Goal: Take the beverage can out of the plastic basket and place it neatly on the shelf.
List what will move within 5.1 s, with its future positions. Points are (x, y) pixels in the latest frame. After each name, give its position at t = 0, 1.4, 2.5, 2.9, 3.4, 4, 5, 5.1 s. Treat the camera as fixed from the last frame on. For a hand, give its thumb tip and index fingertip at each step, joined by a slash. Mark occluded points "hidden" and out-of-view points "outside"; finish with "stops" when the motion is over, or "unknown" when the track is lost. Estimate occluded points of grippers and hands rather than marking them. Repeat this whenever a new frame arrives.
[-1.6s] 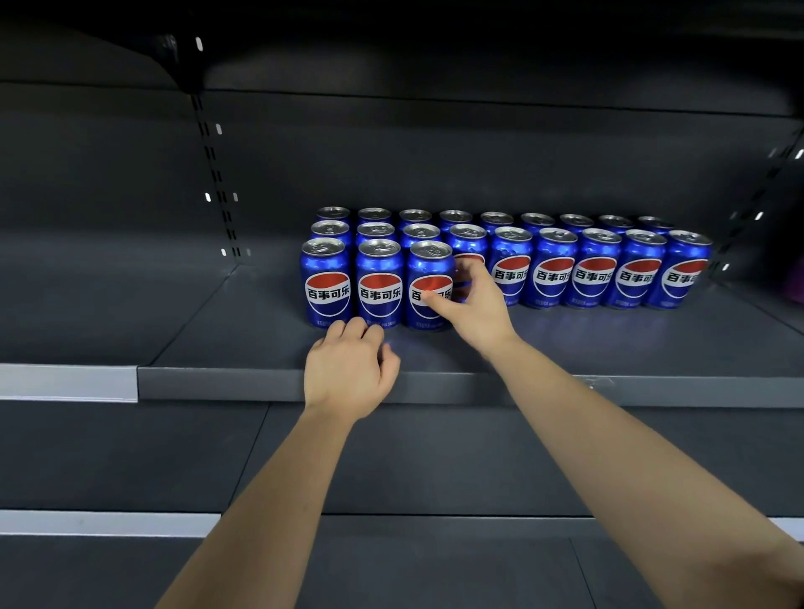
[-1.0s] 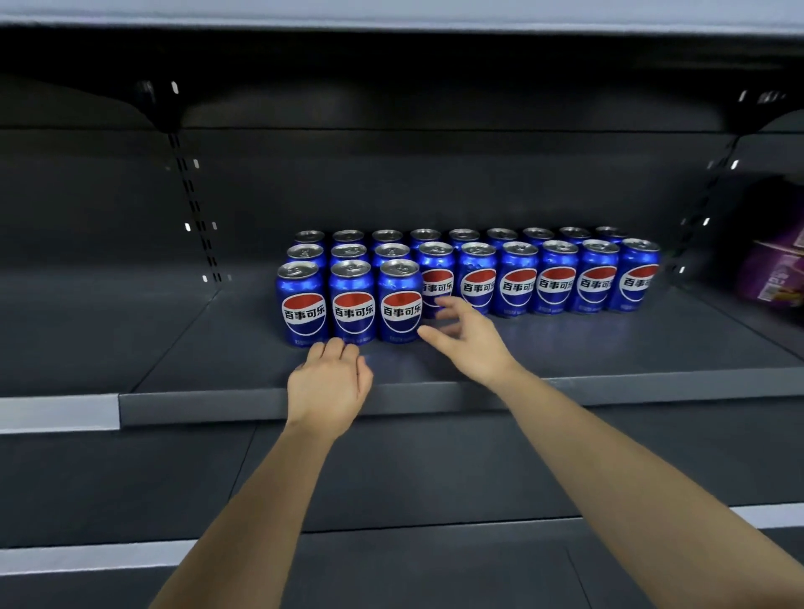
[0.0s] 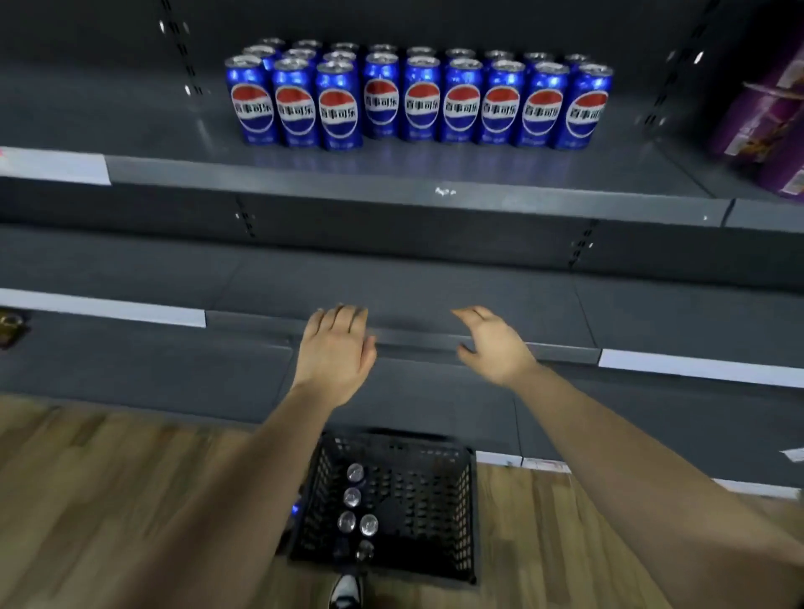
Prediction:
blue Pepsi can: (368, 526) (368, 526) (375, 508) (384, 454) (444, 332) (417, 132) (409, 107) (406, 107)
left hand: (368, 336)/(356, 318) (349, 505)/(339, 490) (349, 487)/(340, 472) (355, 435)/(343, 419) (390, 303)/(375, 282) (363, 171)/(358, 156) (358, 164)/(353, 156) (356, 162)/(351, 155)
right hand: (458, 344)/(455, 308) (392, 531)/(383, 506) (381, 525)/(378, 493) (395, 479)/(389, 442) (450, 353)/(437, 313) (435, 162)/(437, 127) (394, 134)/(428, 94) (391, 133)/(422, 91)

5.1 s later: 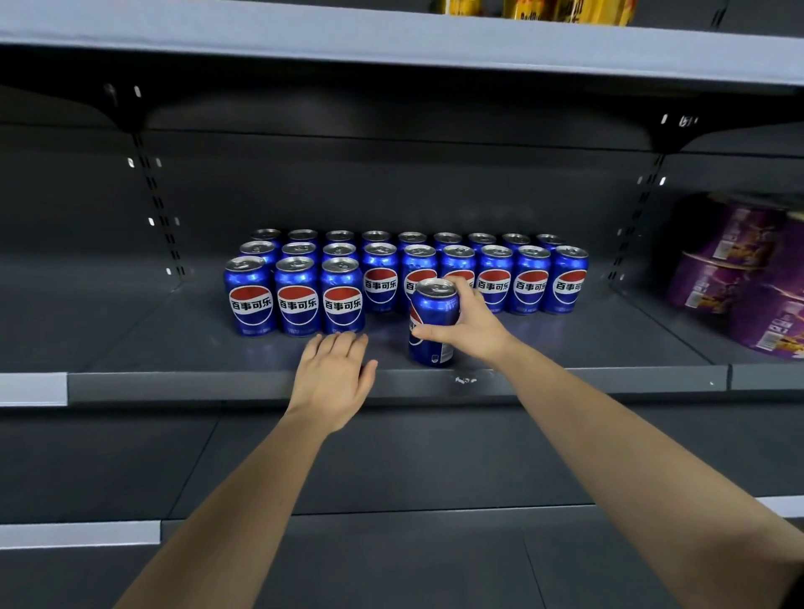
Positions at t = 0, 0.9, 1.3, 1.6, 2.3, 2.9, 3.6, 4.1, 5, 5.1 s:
blue Pepsi can: (433, 323) (404, 308) (386, 301) stops
left hand: (370, 360)/(357, 344) (357, 360)/(347, 346) (357, 360)/(348, 350) (356, 359)/(349, 350) (357, 359)/(349, 350) (357, 359)/(351, 345) (362, 470)/(347, 438) outside/(355, 604) outside outside
right hand: (409, 335)/(431, 287) (388, 332)/(413, 277) (378, 324)/(400, 282) (380, 319)/(401, 281) (373, 316)/(402, 285) (384, 331)/(409, 300) (426, 434)/(428, 413) outside/(472, 585) outside outside

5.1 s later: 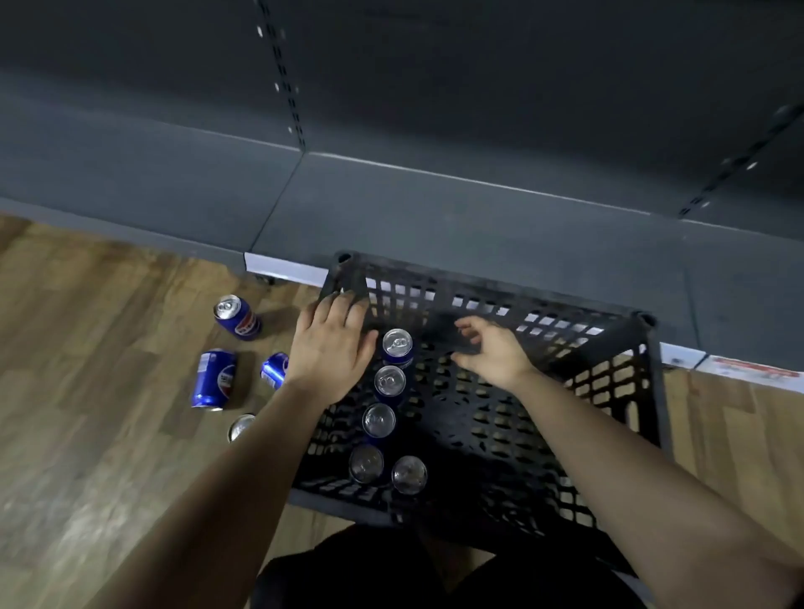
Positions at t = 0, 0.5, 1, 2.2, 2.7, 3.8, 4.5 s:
left hand: (371, 332)/(358, 311) (387, 338)/(377, 318) (385, 344)/(375, 328) unknown
right hand: (452, 360)/(455, 327) (417, 366)/(417, 333) (404, 368)/(394, 328) unknown

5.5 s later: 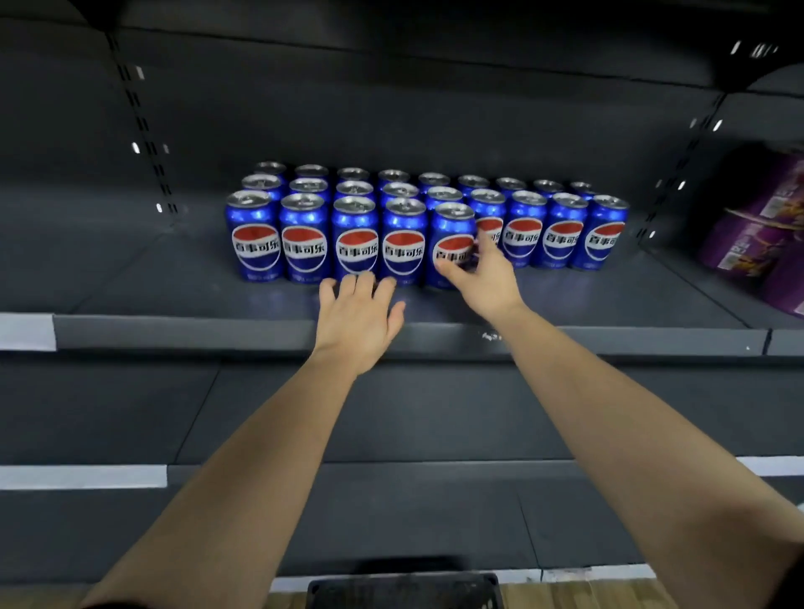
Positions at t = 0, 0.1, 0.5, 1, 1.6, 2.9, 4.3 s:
blue Pepsi can: outside outside outside outside outside outside (430, 523)
left hand: (397, 302)/(383, 289) (393, 314)/(383, 287) (368, 415)/(359, 374) (354, 601)/(340, 562) outside outside (382, 505)/(370, 474)
right hand: (436, 261)/(462, 231) (447, 268)/(472, 239) (444, 376)/(453, 364) (435, 589)/(433, 548) outside outside (434, 536)/(423, 486)

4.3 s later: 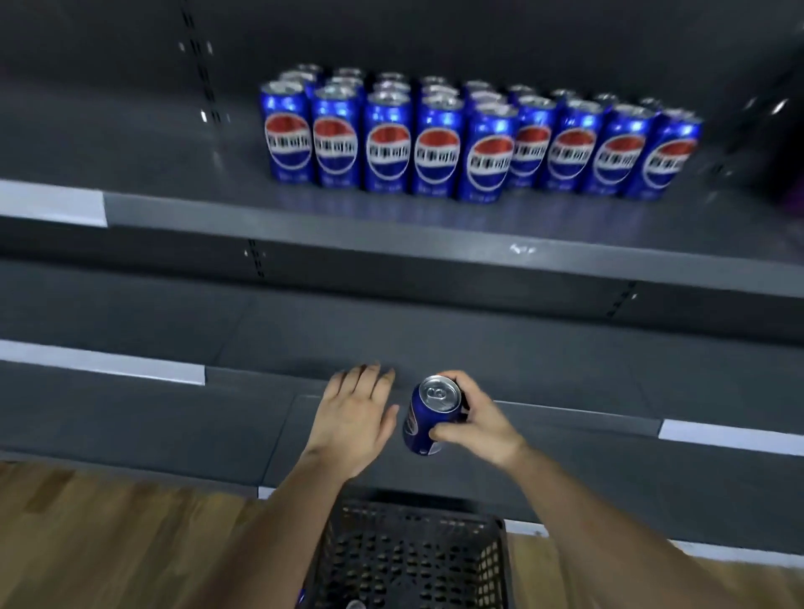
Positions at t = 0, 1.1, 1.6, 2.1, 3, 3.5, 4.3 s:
blue Pepsi can: (432, 414) (593, 145) (572, 151) (569, 155) (551, 155) (544, 152) (543, 151)
left hand: (391, 405)/(383, 381) (467, 211)/(453, 187) (474, 203)/(462, 194) (471, 205)/(462, 195) (470, 204)/(463, 195) (469, 205)/(465, 194) (440, 245)/(430, 218)
right hand: (438, 440)/(433, 395) (577, 163)/(565, 131) (549, 174)/(561, 127) (539, 171)/(578, 133) (531, 190)/(573, 137) (522, 180)/(563, 131) (550, 203)/(567, 175)

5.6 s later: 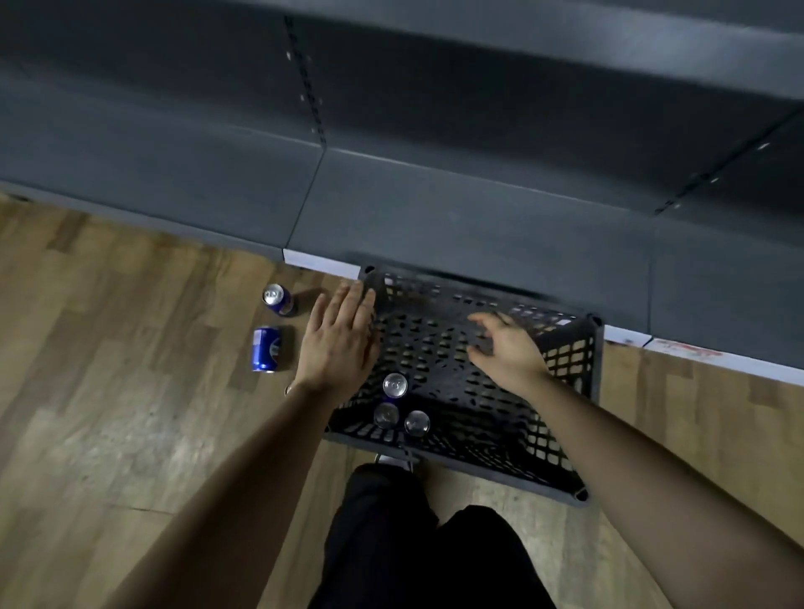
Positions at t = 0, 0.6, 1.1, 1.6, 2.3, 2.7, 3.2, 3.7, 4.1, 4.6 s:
blue Pepsi can: (394, 388) (394, 388) (394, 388) (402, 388) (468, 318) outside hidden hidden hidden hidden
left hand: (377, 332)/(367, 295) (377, 348)/(366, 332) (378, 356)/(369, 336) (383, 356)/(375, 337) (411, 276)/(398, 251) unknown
right hand: (468, 345)/(468, 316) (428, 385)/(422, 360) (406, 404)/(396, 369) (405, 404)/(398, 370) (462, 348)/(467, 292) outside unknown

